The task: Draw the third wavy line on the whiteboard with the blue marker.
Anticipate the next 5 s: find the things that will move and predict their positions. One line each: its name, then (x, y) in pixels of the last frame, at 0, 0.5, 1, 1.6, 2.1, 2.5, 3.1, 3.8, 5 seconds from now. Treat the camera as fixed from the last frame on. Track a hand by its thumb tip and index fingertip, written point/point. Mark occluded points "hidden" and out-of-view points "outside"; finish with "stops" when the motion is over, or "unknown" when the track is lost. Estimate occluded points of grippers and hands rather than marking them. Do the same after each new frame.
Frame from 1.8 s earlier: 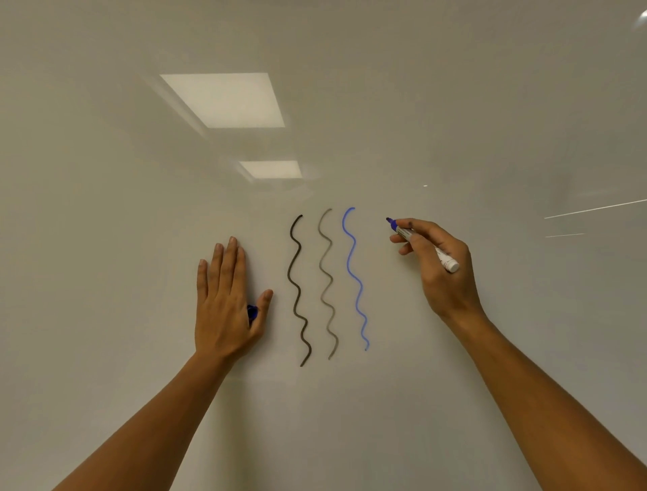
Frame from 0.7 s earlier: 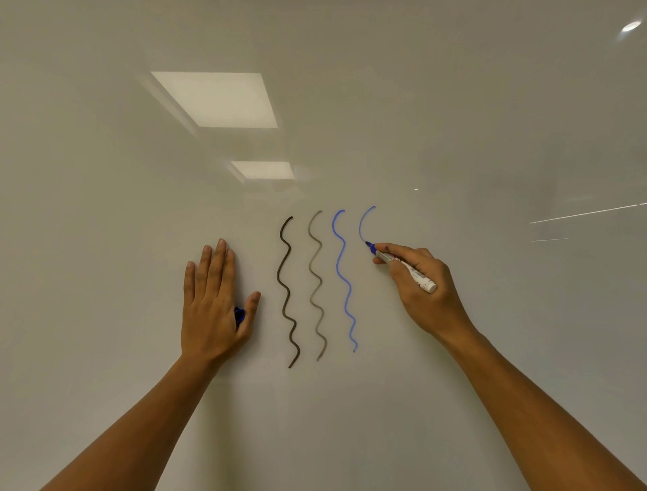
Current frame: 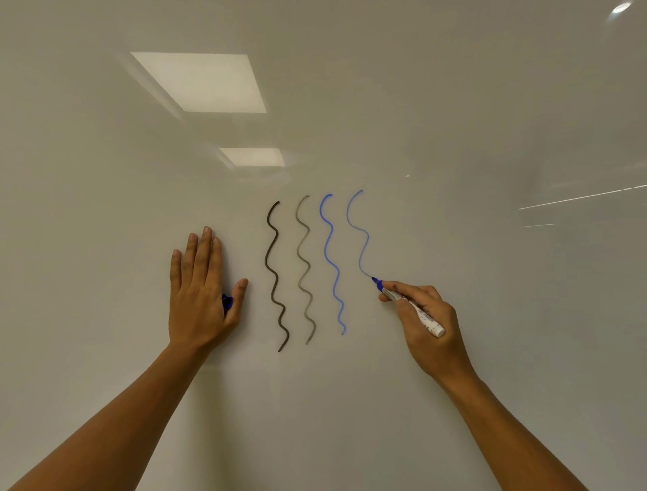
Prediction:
blue whiteboard marker with red label: (409, 307) (415, 349) (423, 395) outside outside outside outside outside hidden
blue marker cap: (226, 303) (226, 304) (220, 315) (230, 440) outside outside outside outside hidden
left hand: (242, 279)/(212, 239) (243, 281)/(213, 240) (239, 295)/(212, 252) (253, 417)/(228, 369) outside outside outside outside unknown
right hand: (399, 302)/(386, 287) (403, 344)/(391, 331) (416, 386)/(393, 372) outside/(392, 490) outside outside outside outside unknown

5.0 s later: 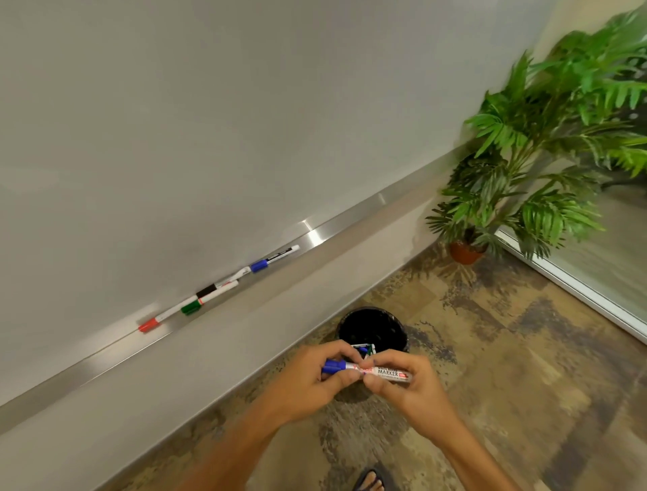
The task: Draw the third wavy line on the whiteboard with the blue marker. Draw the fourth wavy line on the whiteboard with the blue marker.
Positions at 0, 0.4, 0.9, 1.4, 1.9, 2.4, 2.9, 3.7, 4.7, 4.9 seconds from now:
blue whiteboard marker with red label: (367, 372) (374, 350) (356, 309) (370, 313) (390, 329) (391, 334) (376, 325) hidden hidden hidden
blue marker cap: (334, 366) (344, 346) (342, 300) (364, 298) (388, 313) (392, 321) (380, 322) hidden hidden hidden
left hand: (359, 370)/(364, 362) (368, 350)/(373, 345) (356, 306)/(360, 292) (348, 312)/(345, 310) (365, 326)/(362, 326) (359, 334)/(356, 335) (364, 327)/(362, 327) (321, 280)/(318, 280) (211, 299)/(213, 298) (209, 300)/(211, 297)
right hand: (363, 378)/(359, 370) (373, 354)/(367, 346) (357, 307)/(356, 320) (369, 314)/(373, 325) (387, 331)/(393, 337) (389, 340)/(393, 343) (391, 322)/(393, 327) (345, 269)/(343, 271) (268, 266)/(264, 265) (268, 264)/(262, 262)

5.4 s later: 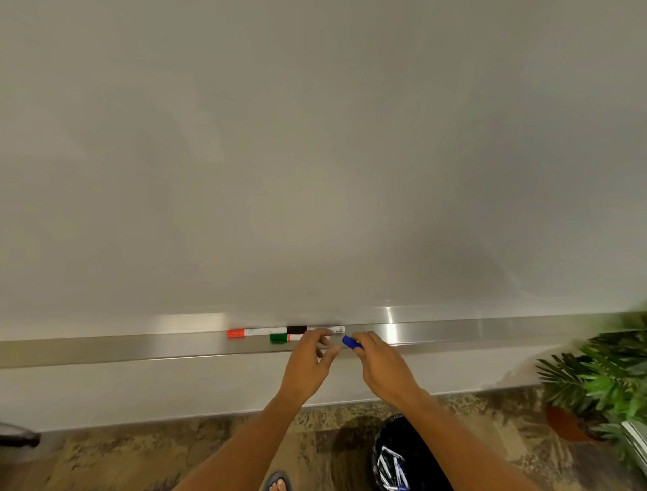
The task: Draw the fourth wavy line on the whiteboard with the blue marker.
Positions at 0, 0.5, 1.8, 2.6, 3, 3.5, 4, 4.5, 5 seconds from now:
blue whiteboard marker with black label: (362, 349) (353, 402) (207, 361) (194, 322) (201, 274) (170, 158) outside outside hidden
blue marker cap: (350, 342) (334, 394) (186, 358) (97, 312) outside outside outside outside outside
left hand: (337, 345)/(333, 334) (335, 396)/(334, 392) (179, 354)/(187, 358) (85, 307)/(99, 322) outside/(7, 247) outside outside unknown
right hand: (357, 348)/(350, 338) (340, 405)/(331, 390) (192, 363)/(190, 357) (178, 317)/(175, 296) (194, 272)/(178, 238) (154, 126)/(111, 99) outside unknown

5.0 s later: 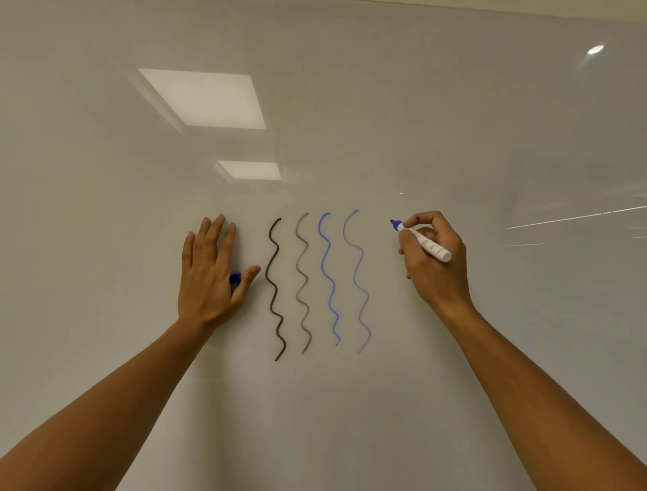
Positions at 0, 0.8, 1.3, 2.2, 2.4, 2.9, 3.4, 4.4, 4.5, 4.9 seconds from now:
blue whiteboard marker with black label: (422, 241) (403, 236) (409, 275) (421, 344) (422, 355) (429, 390) (424, 451) outside outside outside
blue marker cap: (235, 279) (235, 281) (234, 283) (233, 287) (233, 288) (228, 322) (225, 368) outside outside outside
left hand: (255, 264)/(228, 224) (255, 265)/(229, 225) (253, 266)/(228, 226) (252, 270)/(229, 230) (252, 271)/(228, 231) (242, 306)/(224, 267) (234, 348)/(231, 320) outside outside outside
right hand: (406, 232)/(406, 232) (397, 231)/(389, 224) (399, 273)/(391, 265) (410, 341)/(402, 328) (411, 354)/(403, 340) (414, 386)/(403, 373) (402, 435)/(382, 422) outside outside outside

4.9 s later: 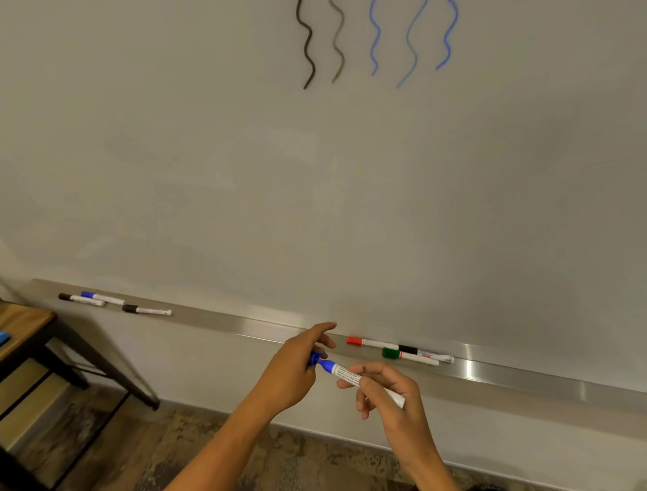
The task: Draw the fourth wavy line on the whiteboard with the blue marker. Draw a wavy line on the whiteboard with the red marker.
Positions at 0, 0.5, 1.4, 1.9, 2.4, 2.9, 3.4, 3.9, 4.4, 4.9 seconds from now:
blue whiteboard marker with black label: (362, 384) (354, 403) (248, 345) (214, 320) (181, 308) (166, 312) (158, 306) (163, 307) stops
blue marker cap: (314, 358) (316, 390) (216, 344) hidden hidden hidden (144, 301) stops
left hand: (308, 363)/(336, 326) (310, 389)/(337, 355) (211, 350)/(237, 320) (206, 322)/(215, 316) (168, 315)/(178, 305) (150, 322)/(161, 310) (185, 314)/(187, 306) (268, 328)/(270, 324) (344, 338)/(347, 332) (361, 352)/(367, 346)
right hand: (359, 378)/(345, 372) (351, 406)/(340, 394) (237, 339)/(225, 336) (210, 324)/(214, 315) (255, 339)/(255, 334) (267, 340)/(267, 336) (292, 343)/(294, 338) (343, 349)/(343, 345) (388, 352)/(384, 341) (390, 356)/(388, 345)

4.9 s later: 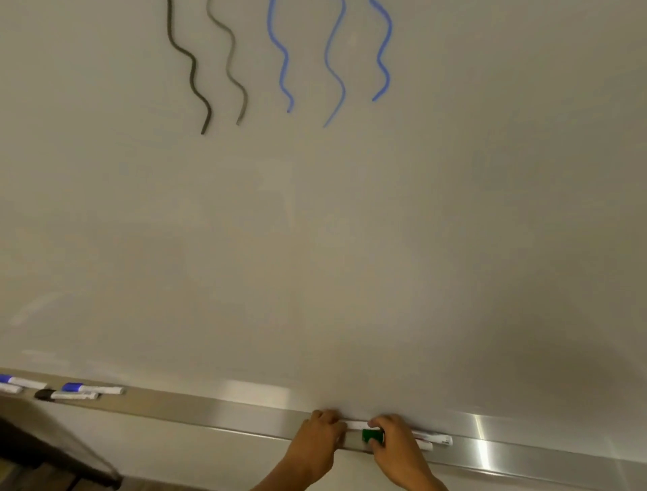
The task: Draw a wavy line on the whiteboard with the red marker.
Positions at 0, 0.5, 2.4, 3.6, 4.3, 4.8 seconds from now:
red whiteboard marker: (354, 425) (336, 429) hidden hidden outside outside
red marker cap: (321, 427) (318, 434) hidden hidden outside outside
left hand: (333, 437)/(341, 426) (305, 434)/(309, 425) unknown
right hand: (370, 440)/(366, 427) (360, 453)/(354, 438) unknown

